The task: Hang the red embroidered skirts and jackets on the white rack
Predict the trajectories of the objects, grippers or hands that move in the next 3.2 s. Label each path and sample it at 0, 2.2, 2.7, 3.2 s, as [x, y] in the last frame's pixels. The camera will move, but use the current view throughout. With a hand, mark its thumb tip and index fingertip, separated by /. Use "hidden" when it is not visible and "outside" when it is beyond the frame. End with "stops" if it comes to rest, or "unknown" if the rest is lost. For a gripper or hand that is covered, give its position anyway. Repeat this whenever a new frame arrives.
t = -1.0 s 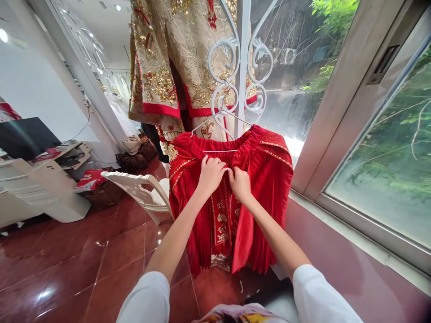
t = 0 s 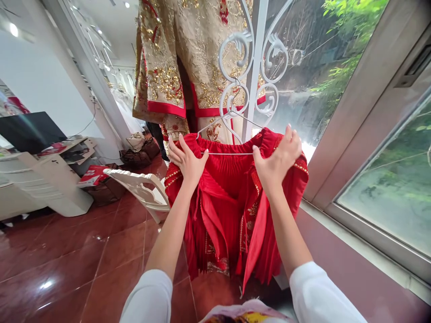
red pleated skirt with gold trim: [232, 206] hidden [359, 313] [359, 313]
left hand: [204, 152]/[183, 140] [239, 229]/[239, 231] [239, 215]/[240, 220] [246, 254]/[245, 256]

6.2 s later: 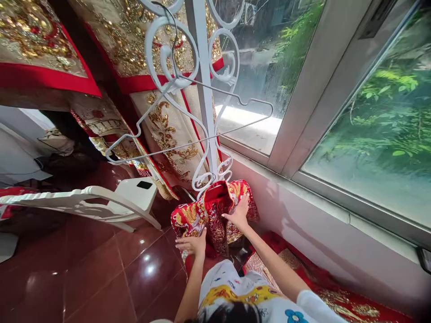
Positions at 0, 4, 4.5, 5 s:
red embroidered jacket: [214, 220] [349, 285] stops
left hand: [206, 228]/[189, 233] [217, 211]/[216, 211] [216, 223]/[215, 216] [208, 265]/[209, 271]

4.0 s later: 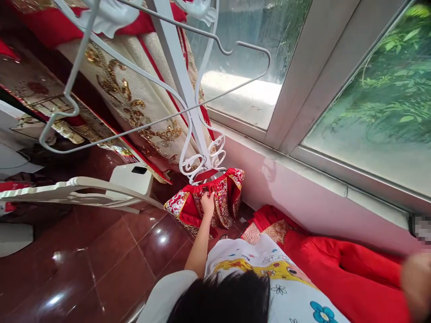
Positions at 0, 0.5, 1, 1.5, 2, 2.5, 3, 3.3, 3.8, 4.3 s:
white wire hanger: [152, 63] [152, 63] [152, 63] [152, 63] [152, 63] [152, 63] outside [278, 12] [283, 62] [250, 84]
red skirt with floral embroidered panels: [207, 205] [209, 204] [207, 208] [206, 205] [207, 206] [210, 209] [198, 214] [190, 220] [178, 197] [191, 191]
red and black hanger: [205, 175] [205, 175] [205, 175] [205, 175] [205, 175] [204, 177] [198, 177] [197, 191] [153, 83] [127, 50]
left hand: [212, 193]/[211, 192] [211, 204]/[211, 197] [207, 240]/[208, 245] [216, 211]/[220, 204] [202, 247]/[200, 250] [185, 195]/[180, 195] [162, 191]/[164, 192] [171, 185]/[172, 191] outside [15, 87]/[16, 105]

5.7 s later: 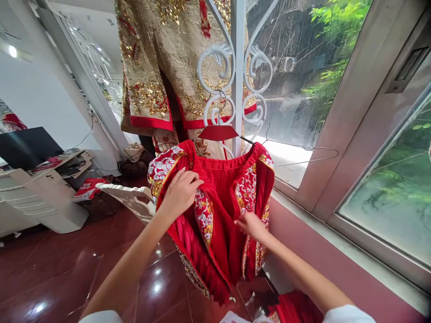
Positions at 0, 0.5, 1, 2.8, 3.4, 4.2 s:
red skirt with floral embroidered panels: [215, 215] [217, 215] [226, 232] [212, 220] [218, 224] [227, 218]
left hand: [196, 185]/[203, 185] [186, 159]/[182, 139] [165, 185]/[170, 188] [135, 151]/[136, 152] [188, 167]/[186, 170] [256, 135]/[258, 139]
right hand: [237, 215]/[239, 222] [268, 158]/[263, 153] [286, 193]/[275, 191] [273, 153]/[270, 137] [268, 165]/[263, 149] [288, 165]/[283, 154]

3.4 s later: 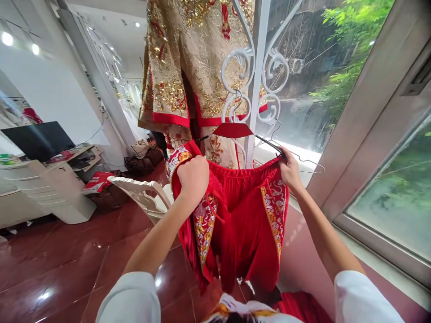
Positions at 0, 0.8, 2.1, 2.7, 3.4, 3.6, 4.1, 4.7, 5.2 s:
red skirt with floral embroidered panels: [232, 215] [240, 212] [240, 209] [227, 198] [227, 203] [227, 204] [227, 206] [231, 206] [235, 202]
left hand: [208, 160]/[204, 164] [272, 133]/[273, 137] [272, 132]/[272, 137] [272, 133]/[274, 136] [271, 135]/[273, 139] [266, 139]/[269, 142] [184, 141]/[187, 136] [192, 136]/[188, 147] [192, 128]/[184, 139]
right hand: [280, 163]/[276, 147] [302, 163]/[296, 152] [293, 167]/[283, 165] [280, 171]/[281, 167] unknown

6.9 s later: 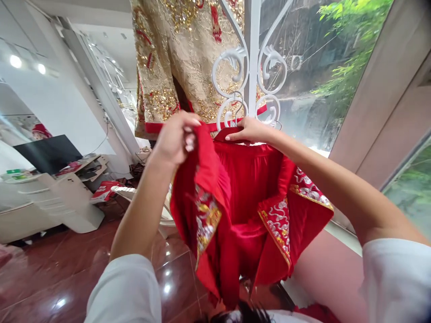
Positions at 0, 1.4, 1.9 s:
right hand: [226, 141]/[238, 139] [242, 117]/[245, 131] [285, 151]/[283, 155]

